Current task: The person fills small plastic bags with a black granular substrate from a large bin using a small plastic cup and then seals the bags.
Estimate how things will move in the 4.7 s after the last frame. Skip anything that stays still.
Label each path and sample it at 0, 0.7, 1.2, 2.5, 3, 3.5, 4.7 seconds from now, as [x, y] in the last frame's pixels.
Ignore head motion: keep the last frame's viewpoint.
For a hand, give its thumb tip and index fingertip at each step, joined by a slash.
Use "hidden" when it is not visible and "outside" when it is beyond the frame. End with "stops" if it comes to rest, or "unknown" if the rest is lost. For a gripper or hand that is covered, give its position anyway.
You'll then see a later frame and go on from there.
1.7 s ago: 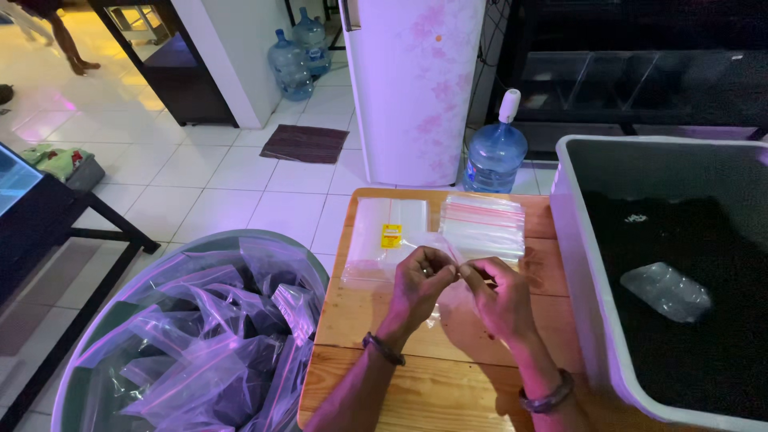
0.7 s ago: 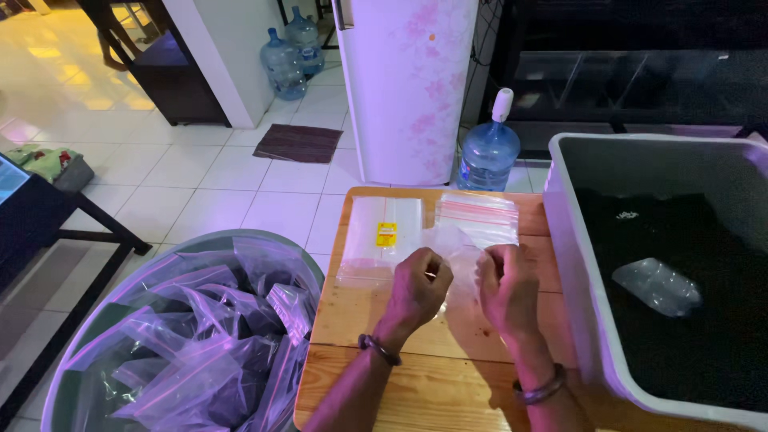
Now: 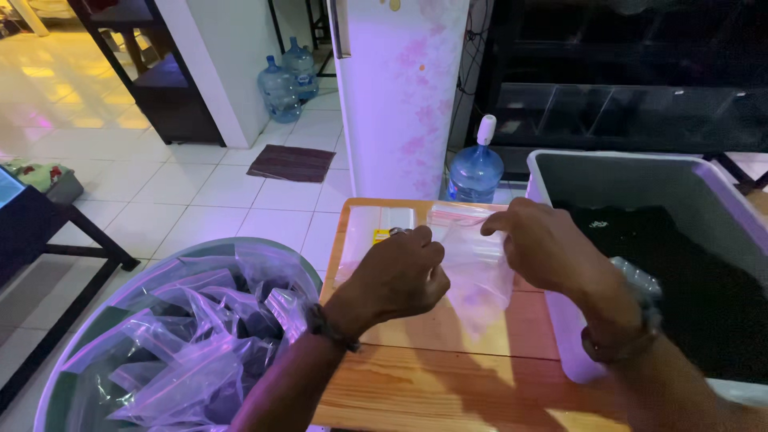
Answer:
clear zip bag with red seal: [473, 274] [477, 261] [481, 286] [565, 303] [574, 310] stops
clear plastic scoop cup: [636, 283] [636, 283] [636, 283] [621, 286] [615, 298] [634, 308] [634, 313]
left hand: [436, 265]/[434, 262] [453, 256]/[450, 252] [462, 247]/[453, 252] [543, 280]/[547, 274] [562, 290]/[556, 287] [564, 290]/[554, 287] [567, 289]/[560, 282]
right hand: [509, 233]/[486, 234] [500, 233]/[487, 225] [494, 305]/[527, 314] [626, 297]/[631, 264] [604, 311]/[603, 304] [664, 326]/[651, 290] [646, 333]/[618, 303]

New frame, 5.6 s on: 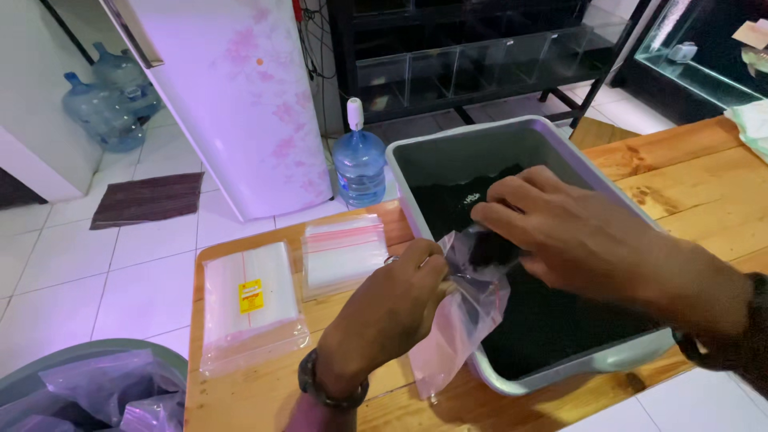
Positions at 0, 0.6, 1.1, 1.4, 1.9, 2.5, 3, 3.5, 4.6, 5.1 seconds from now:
clear plastic scoop cup: [492, 248] [492, 250] [545, 258] [519, 290] [522, 263] [487, 254] [485, 254] [529, 244] [517, 227] [474, 257]
left hand: [446, 287]/[440, 282] [445, 292]/[444, 301] [451, 290]/[444, 290] [452, 292]/[444, 288] [454, 293]/[444, 289] [444, 289]/[439, 288] [441, 291]/[436, 292] [447, 294]/[436, 293] [442, 293]/[435, 293] [446, 291]/[440, 282]
right hand: [533, 264]/[475, 216] [536, 266]/[484, 216] [552, 248]/[539, 240] [520, 295]/[501, 283] [531, 292]/[502, 250] [534, 262]/[477, 229] [529, 258]/[481, 224] [549, 242]/[531, 229] [532, 267]/[505, 208] [511, 256]/[461, 243]

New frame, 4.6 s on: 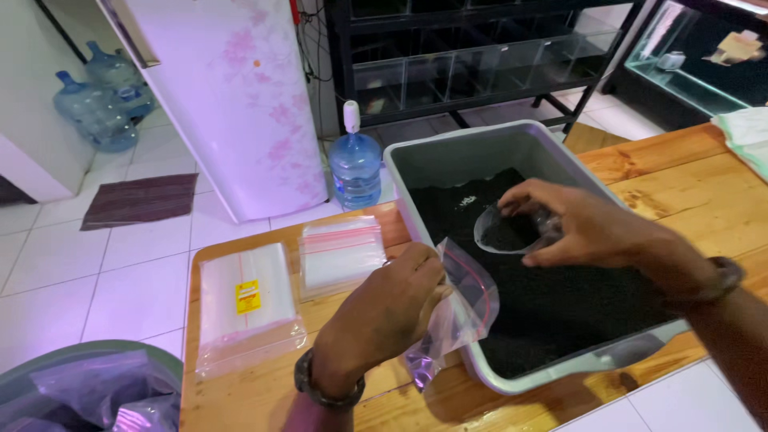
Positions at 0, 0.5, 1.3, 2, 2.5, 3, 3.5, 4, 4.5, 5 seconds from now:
clear plastic scoop cup: [514, 228] [471, 257] [567, 252] [512, 287] [516, 235] [469, 257] [563, 253] [533, 294] [521, 262] [488, 257]
right hand: [528, 267]/[502, 209] [509, 256]/[459, 243] [579, 244]/[564, 234] [528, 309]/[495, 282] [538, 269]/[508, 207] [515, 253]/[467, 249] [588, 248]/[567, 238] [547, 299]/[528, 287] [529, 301]/[502, 252] [518, 271]/[477, 227]

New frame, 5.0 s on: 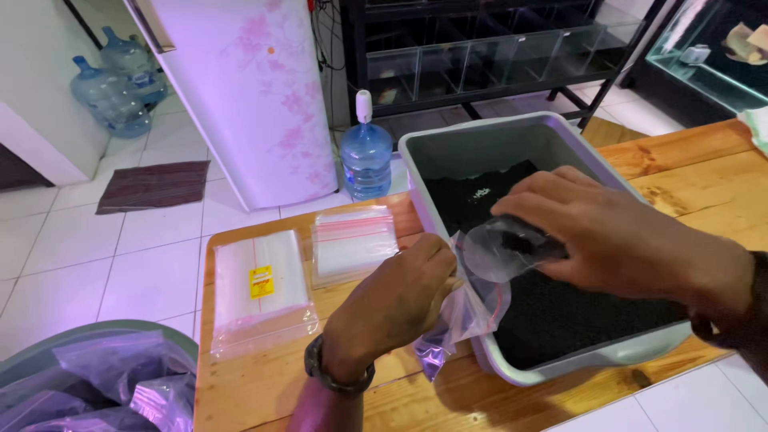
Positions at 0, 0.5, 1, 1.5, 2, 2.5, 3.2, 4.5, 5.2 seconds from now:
clear plastic scoop cup: [506, 247] [494, 248] [557, 258] [525, 283] [544, 235] [489, 257] [546, 238] [525, 256] [483, 264]
right hand: [536, 262]/[496, 217] [534, 246]/[487, 225] [573, 251]/[562, 246] [546, 296]/[523, 280] [550, 278]/[526, 221] [539, 265]/[479, 232] [566, 269]/[545, 212] [535, 294]/[508, 246] [518, 253]/[476, 243]

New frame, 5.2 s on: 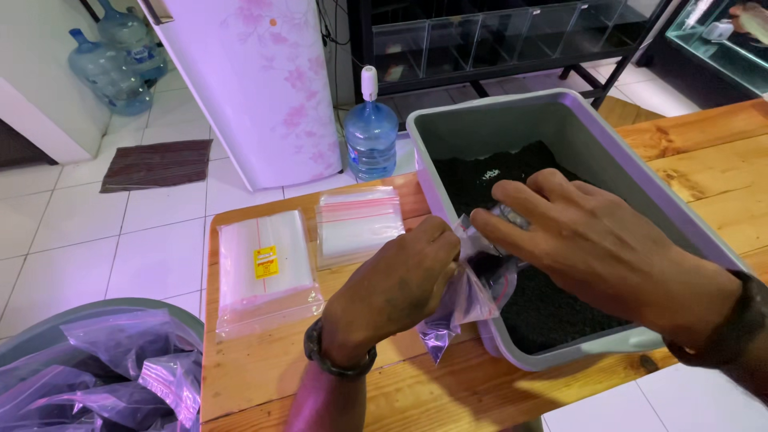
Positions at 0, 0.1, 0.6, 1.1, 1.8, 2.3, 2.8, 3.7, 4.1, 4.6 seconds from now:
clear plastic scoop cup: [494, 244] [498, 238] [578, 258] [551, 279] [547, 256] [527, 225] [499, 236] [536, 277] [518, 282] [548, 223]
left hand: [453, 263]/[450, 264] [455, 265]/[450, 265] [456, 268]/[455, 265] [453, 270]/[450, 267] [455, 272]/[467, 254] [457, 266]/[448, 266] [457, 266]/[449, 269] [449, 271]/[459, 260] [449, 270]/[451, 267] [451, 271]/[449, 266]
right hand: [531, 233]/[488, 221] [540, 234]/[490, 216] [626, 262]/[580, 243] [574, 275]/[553, 268] [560, 291]/[526, 246] [554, 253]/[521, 194] [546, 230]/[494, 216] [553, 280]/[537, 270] [544, 305]/[507, 274] [555, 265]/[531, 205]

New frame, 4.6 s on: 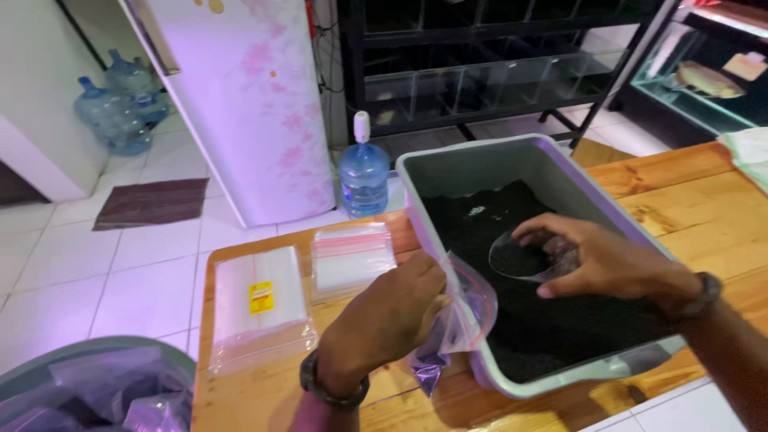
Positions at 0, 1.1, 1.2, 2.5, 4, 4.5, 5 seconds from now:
clear zip bag with red seal: [456, 322] [454, 323] [454, 326] [453, 326] [450, 325] [441, 329] [435, 337]
clear plastic scoop cup: [530, 256] [532, 261] [529, 276] [517, 274] [530, 301] stops
left hand: [441, 303]/[440, 297] [433, 310]/[453, 285] [441, 308]/[454, 289] [439, 303]/[444, 300] [441, 303]/[435, 298] [421, 262]/[428, 246] [423, 268]/[425, 270]
right hand: [540, 296]/[514, 240] [560, 282]/[533, 238] [568, 286]/[538, 261] [520, 311]/[498, 260] [513, 343]/[524, 284] [469, 348]/[462, 334] [464, 348]/[460, 342]

